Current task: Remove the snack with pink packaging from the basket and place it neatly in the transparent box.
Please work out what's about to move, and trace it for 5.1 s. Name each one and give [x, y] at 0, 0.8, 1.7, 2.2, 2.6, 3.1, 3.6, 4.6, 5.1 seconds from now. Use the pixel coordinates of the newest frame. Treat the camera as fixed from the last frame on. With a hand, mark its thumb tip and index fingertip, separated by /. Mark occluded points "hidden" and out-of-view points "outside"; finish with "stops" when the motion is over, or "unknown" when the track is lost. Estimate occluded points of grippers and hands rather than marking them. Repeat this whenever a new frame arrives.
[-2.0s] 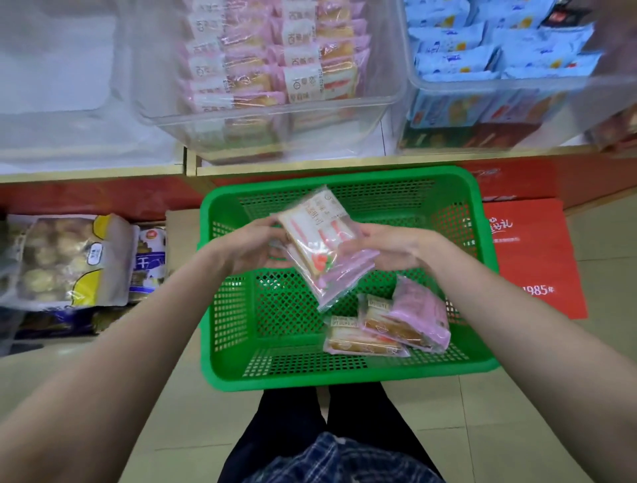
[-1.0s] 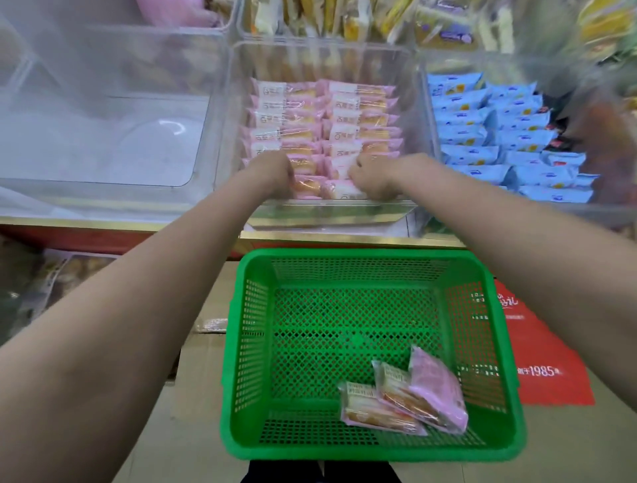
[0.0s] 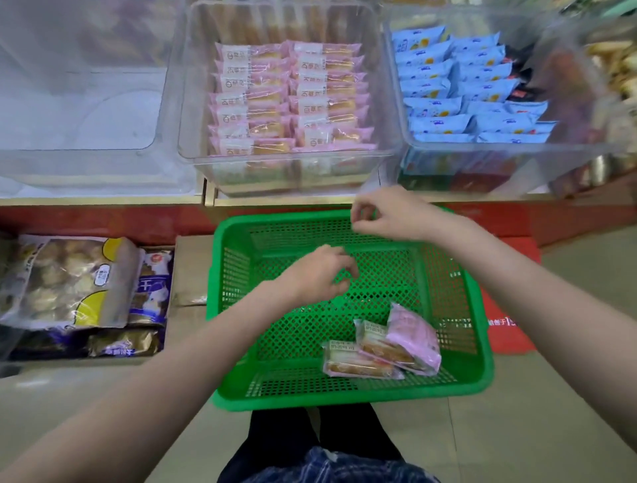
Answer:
pink cake packet: [414, 337] [368, 312] [341, 273] [366, 296] [335, 282] [349, 296] [282, 233] [218, 37] [174, 14]
pink cake packet: [383, 346] [383, 346] [383, 346] [329, 310] [307, 285] [316, 276] [245, 221] [202, 3] outside
pink cake packet: [358, 362] [356, 352] [279, 329] [284, 326] [284, 326] [274, 330] [227, 220] outside outside
left hand: [347, 280]/[353, 274] [347, 333]/[349, 325] [292, 307]/[294, 284] [321, 306]/[318, 275] [305, 287]/[311, 267] [274, 331]/[268, 305] [270, 192]/[274, 192] [180, 84]/[190, 81] [200, 103]/[204, 67]
right hand: [352, 228]/[353, 222] [343, 295]/[344, 299] [345, 285]/[349, 271] [369, 307]/[361, 295] [327, 289]/[328, 282] [347, 309]/[336, 284] [287, 257]/[282, 225] [234, 85]/outside [208, 84]/[183, 15]

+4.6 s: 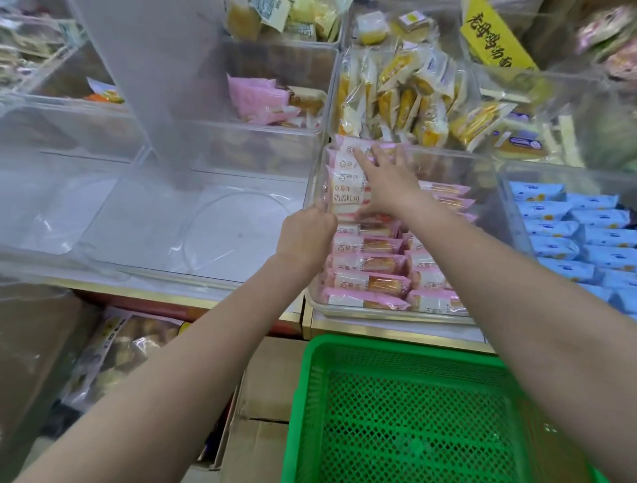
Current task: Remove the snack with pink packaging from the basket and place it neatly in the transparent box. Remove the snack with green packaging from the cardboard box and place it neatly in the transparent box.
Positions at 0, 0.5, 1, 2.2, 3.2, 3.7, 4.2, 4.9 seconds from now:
pink cake packet: [360, 189] [353, 195] [337, 233] hidden hidden hidden hidden hidden
pink cake packet: [353, 162] [356, 170] [337, 202] hidden hidden hidden hidden hidden
left hand: [315, 223]/[322, 217] [328, 239]/[336, 206] [84, 339]/[82, 290] outside outside outside outside outside
right hand: [353, 216]/[356, 145] [345, 230]/[338, 173] [139, 319]/[128, 276] outside outside outside outside outside

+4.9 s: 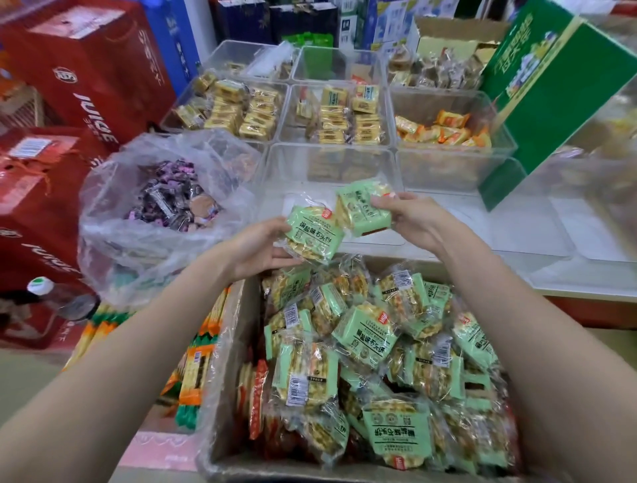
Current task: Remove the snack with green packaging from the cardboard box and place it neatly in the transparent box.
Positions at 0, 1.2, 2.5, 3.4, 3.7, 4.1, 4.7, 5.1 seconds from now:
green cracker packet: [364, 206] [342, 207] [304, 209] [300, 201] stops
green cracker packet: [314, 234] [321, 215] [304, 191] [299, 183] stops
green cracker packet: [289, 284] [286, 226] [299, 174] stops
green cracker packet: [348, 279] [348, 279] [348, 279] [348, 279] [348, 279] [334, 277] [333, 290] [330, 296]
green cracker packet: [326, 307] [326, 307] [326, 307] [326, 307] [326, 307] [326, 307] [325, 321] [317, 325]
left hand: [295, 229]/[305, 223] [276, 218]/[280, 211] [268, 173]/[270, 170] [268, 174]/[273, 168] [294, 229]/[306, 226] [319, 301]/[332, 279] [324, 309]/[312, 298] [315, 311]/[325, 288]
right hand: [368, 204]/[371, 199] [335, 217]/[329, 199] [295, 209]/[312, 164] [303, 193]/[323, 175] [312, 218]/[321, 224] [323, 288]/[345, 279] [346, 300]/[350, 290] [338, 313]/[332, 266]

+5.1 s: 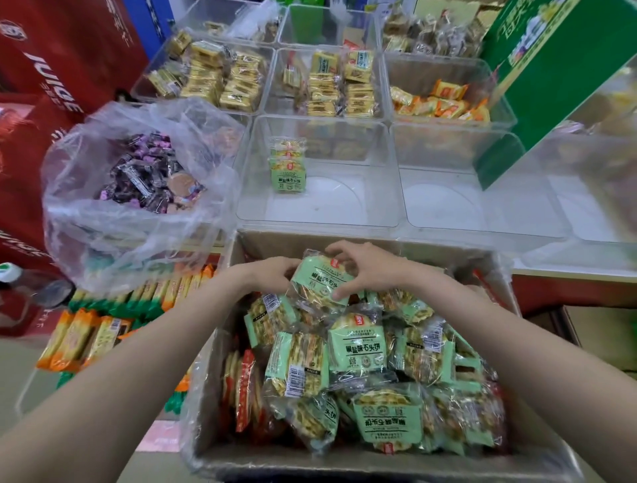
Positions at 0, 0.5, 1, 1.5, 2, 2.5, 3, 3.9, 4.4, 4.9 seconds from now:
green cracker packet: [320, 281] [365, 216] [372, 203] [350, 224] [370, 199] [379, 165] [347, 130] [280, 201] [282, 195] [282, 195]
green cracker packet: [307, 311] [294, 256] [310, 235] [341, 257] [334, 208] [346, 169] [325, 140] [281, 183] stops
green cracker packet: [269, 319] [269, 319] [269, 319] [260, 313] [282, 235] [298, 216] [310, 144] [282, 171] stops
green cracker packet: hidden [343, 282] [343, 282] [343, 282] [343, 282] [343, 282] [343, 282] [343, 282] [343, 282] [365, 292]
left hand: [304, 298]/[314, 273] [266, 250]/[290, 245] [287, 229]/[288, 221] [255, 293]/[287, 286] [278, 221]/[275, 223] [280, 224]/[283, 203] [254, 158]/[261, 143] [247, 162]/[263, 158] [296, 206]/[311, 208] [370, 308]/[361, 251]
right hand: [328, 300]/[323, 251] [371, 222]/[357, 211] [388, 200]/[357, 198] [357, 221]/[343, 221] [391, 211]/[363, 202] [386, 162]/[356, 166] [340, 134]/[339, 139] [275, 199]/[309, 163] [327, 183]/[325, 180] [388, 323]/[375, 292]

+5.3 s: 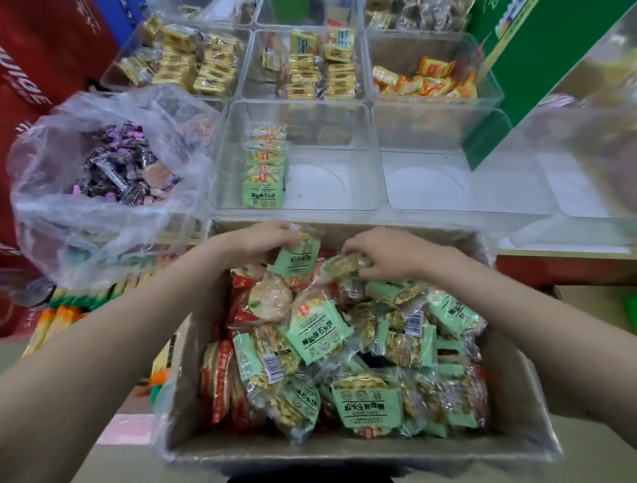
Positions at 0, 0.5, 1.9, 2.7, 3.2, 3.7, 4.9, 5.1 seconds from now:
green cracker packet: [296, 257] [267, 222] [256, 186] [261, 189] stops
green cracker packet: [343, 266] [339, 192] [258, 204] stops
green cracker packet: [317, 328] [317, 328] [317, 328] [320, 324] [333, 273] [344, 239] [367, 234] [371, 226]
green cracker packet: [266, 356] [266, 356] [266, 356] [266, 356] [266, 356] [286, 270] [338, 235] [341, 219]
green cracker packet: hidden hidden hidden hidden [319, 340] [319, 340] [314, 342] [296, 286]
left hand: [297, 249]/[304, 246] [268, 200]/[276, 205] [220, 155]/[218, 146] [321, 294]/[323, 284] [269, 353]/[250, 324] [255, 264]/[287, 254] [298, 309]/[321, 308] [293, 261]/[313, 262]
right hand: [353, 269]/[344, 258] [345, 182]/[338, 176] [251, 211]/[269, 156] [328, 286]/[326, 278] [327, 282]/[319, 216] [343, 232]/[338, 230] [353, 213]/[342, 216] [367, 207]/[341, 205]

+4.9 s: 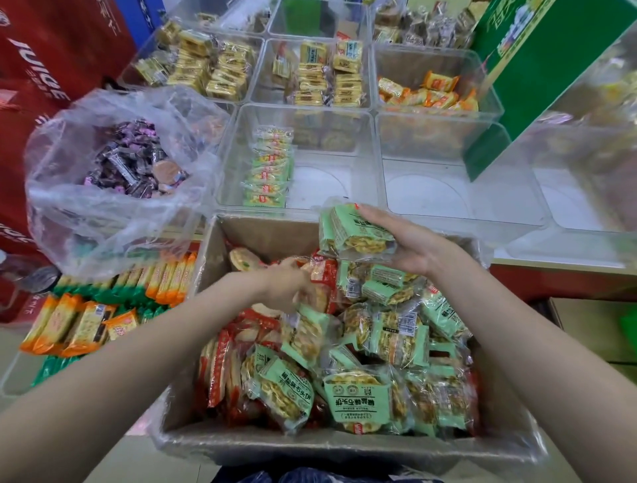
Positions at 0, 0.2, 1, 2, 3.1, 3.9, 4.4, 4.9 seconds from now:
green cracker packet: [364, 233] [368, 226] [329, 150] [317, 175] [320, 178] [319, 185] [322, 157] [314, 154]
green cracker packet: [336, 231] [340, 215] [305, 137] [291, 156] [306, 154] [306, 165] [313, 142] [307, 139]
green cracker packet: [309, 337] [294, 279] [288, 131] [254, 189] [256, 198] stops
left hand: [295, 304]/[318, 305] [292, 256]/[311, 257] [242, 144]/[250, 114] [252, 197]/[256, 175] [265, 187]/[275, 170] [266, 165]/[268, 155] [273, 167]/[279, 150] [280, 168]/[279, 153]
right hand: [352, 211]/[342, 216] [365, 205]/[341, 205] [313, 129]/[308, 137] [298, 160]/[295, 161] [306, 164]/[316, 164] [310, 170]/[318, 165] [324, 155]/[328, 147] [316, 168]/[317, 164]

